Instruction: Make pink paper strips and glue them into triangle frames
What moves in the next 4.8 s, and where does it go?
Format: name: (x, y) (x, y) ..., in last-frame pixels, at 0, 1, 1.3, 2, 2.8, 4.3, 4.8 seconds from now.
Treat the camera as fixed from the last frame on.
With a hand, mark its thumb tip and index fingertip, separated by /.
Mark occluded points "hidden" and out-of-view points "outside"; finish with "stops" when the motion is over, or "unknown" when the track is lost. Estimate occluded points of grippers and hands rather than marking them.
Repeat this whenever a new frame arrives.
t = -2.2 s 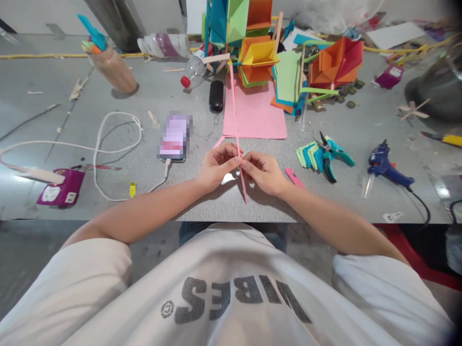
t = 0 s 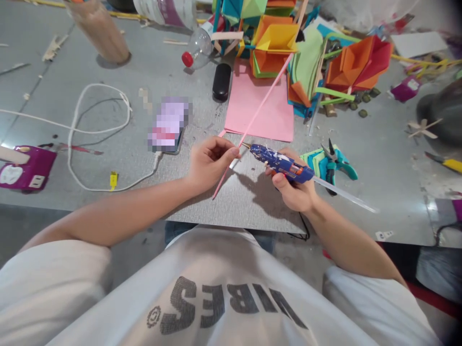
long pink paper strip: (248, 130) (249, 129) (251, 130) (250, 129) (250, 134) (263, 154) (266, 159)
blue hot glue gun: (280, 162) (278, 167) (278, 167) (276, 168) (295, 136) (283, 177) (283, 177)
left hand: (244, 147)/(235, 154) (245, 149)/(235, 154) (246, 149)/(235, 155) (246, 148)/(234, 154) (243, 147)/(229, 155) (255, 174)/(242, 176) (257, 177)/(243, 180)
right hand: (273, 175)/(266, 176) (269, 179)/(272, 181) (269, 179)/(276, 183) (263, 180)/(274, 184) (279, 146)/(287, 146) (247, 165)/(253, 166) (244, 172)/(251, 174)

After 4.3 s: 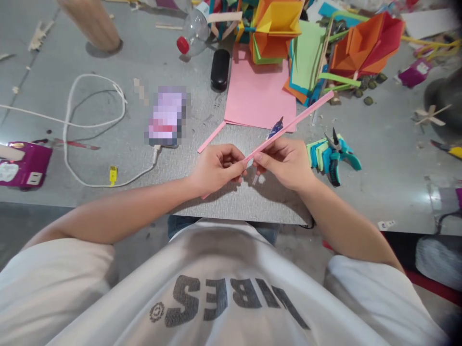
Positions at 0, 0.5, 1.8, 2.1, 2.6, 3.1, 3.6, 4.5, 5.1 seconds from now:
long pink paper strip: (266, 144) (269, 149) (238, 206) (235, 205) (239, 201) (242, 183) (231, 178) (269, 147) (270, 145)
left hand: (258, 165)/(244, 168) (259, 169)/(245, 172) (225, 204)/(230, 204) (225, 207)/(229, 207) (227, 202)/(235, 203) (225, 183)/(238, 185) (218, 176)/(218, 177) (262, 157)/(254, 164) (247, 131)/(233, 151)
right hand: (249, 156)/(255, 158) (246, 163)/(253, 166) (258, 140)/(264, 137) (258, 142)/(261, 139) (255, 147)/(257, 139) (256, 148)/(256, 144) (255, 156)/(264, 148) (265, 148)/(266, 153) (258, 151)/(264, 157)

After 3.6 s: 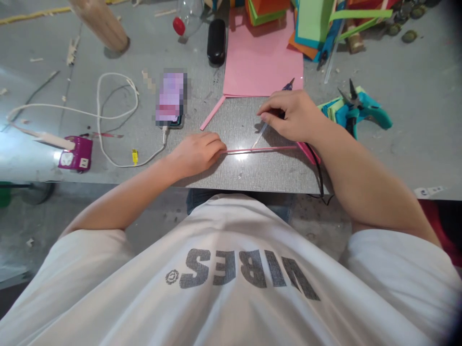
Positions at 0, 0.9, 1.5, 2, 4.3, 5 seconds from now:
long pink paper strip: (235, 152) (263, 108) (264, 106) (266, 104) (330, 50) (329, 50)
left hand: (220, 150)/(222, 153) (257, 121)/(251, 130) (238, 94)/(230, 121) (259, 126)/(247, 134) (249, 181)/(251, 167) (246, 178)/(246, 166)
right hand: (254, 125)/(263, 115) (255, 107)/(263, 117) (250, 113)/(262, 122) (245, 124)/(257, 125) (330, 47)/(341, 60) (336, 50)/(337, 59)

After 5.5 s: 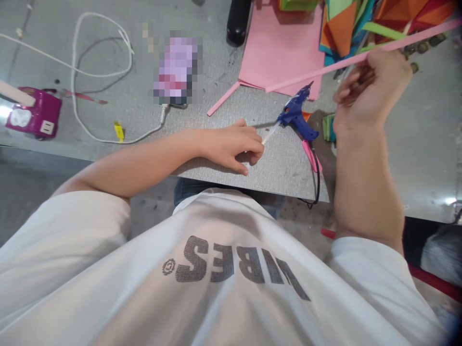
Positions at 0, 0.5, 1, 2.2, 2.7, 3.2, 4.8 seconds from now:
long pink paper strip: (362, 58) (360, 58) (359, 58) (360, 59) (359, 59) hidden (380, 46)
left hand: (247, 173)/(249, 165) (247, 172)/(248, 165) (252, 169)/(249, 165) (253, 174)/(254, 165) (256, 172)/(256, 165) (258, 167)/(258, 161) (269, 213)/(258, 160)
right hand: (368, 64)/(362, 68) (365, 63)/(359, 68) (360, 62)/(358, 71) (358, 59)/(355, 72) (356, 60)/(356, 73) unknown

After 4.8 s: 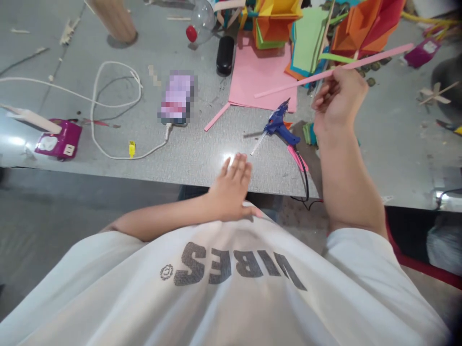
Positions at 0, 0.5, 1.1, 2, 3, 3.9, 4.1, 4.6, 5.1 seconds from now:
long pink paper strip: (333, 72) (371, 66) outside (316, 66) (297, 81) (299, 81) (298, 80) (293, 84) (297, 81)
long pink paper strip: (218, 116) (218, 116) (218, 116) (227, 107) (273, 49) (281, 68) (282, 68) (280, 60) (283, 62)
left hand: (266, 212)/(252, 166) (260, 206)/(248, 166) (297, 250)/(309, 228) (224, 108)/(220, 108) (235, 117)/(232, 116) (243, 139)/(244, 138) (245, 137)/(241, 142) (253, 120)/(235, 138) (255, 130)/(243, 138)

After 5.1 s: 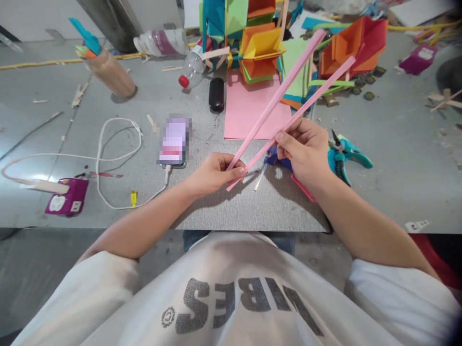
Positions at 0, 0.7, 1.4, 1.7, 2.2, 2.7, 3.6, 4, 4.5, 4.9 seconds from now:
long pink paper strip: (289, 125) (283, 129) (286, 128) (285, 129) (286, 128) (280, 134) (286, 128) (290, 126) (288, 128) (283, 129)
long pink paper strip: (271, 105) (266, 111) (269, 106) (270, 111) (274, 113) (257, 94) (267, 104) (270, 108) (274, 108) (277, 109)
left hand: (253, 173)/(242, 178) (248, 173)/(240, 181) (248, 172)/(241, 176) (243, 177)/(243, 177) (244, 174)/(237, 181) (247, 159)/(233, 176) (241, 180)/(240, 181) (242, 179)/(240, 181) (245, 171)/(233, 181) (248, 166)/(233, 181)

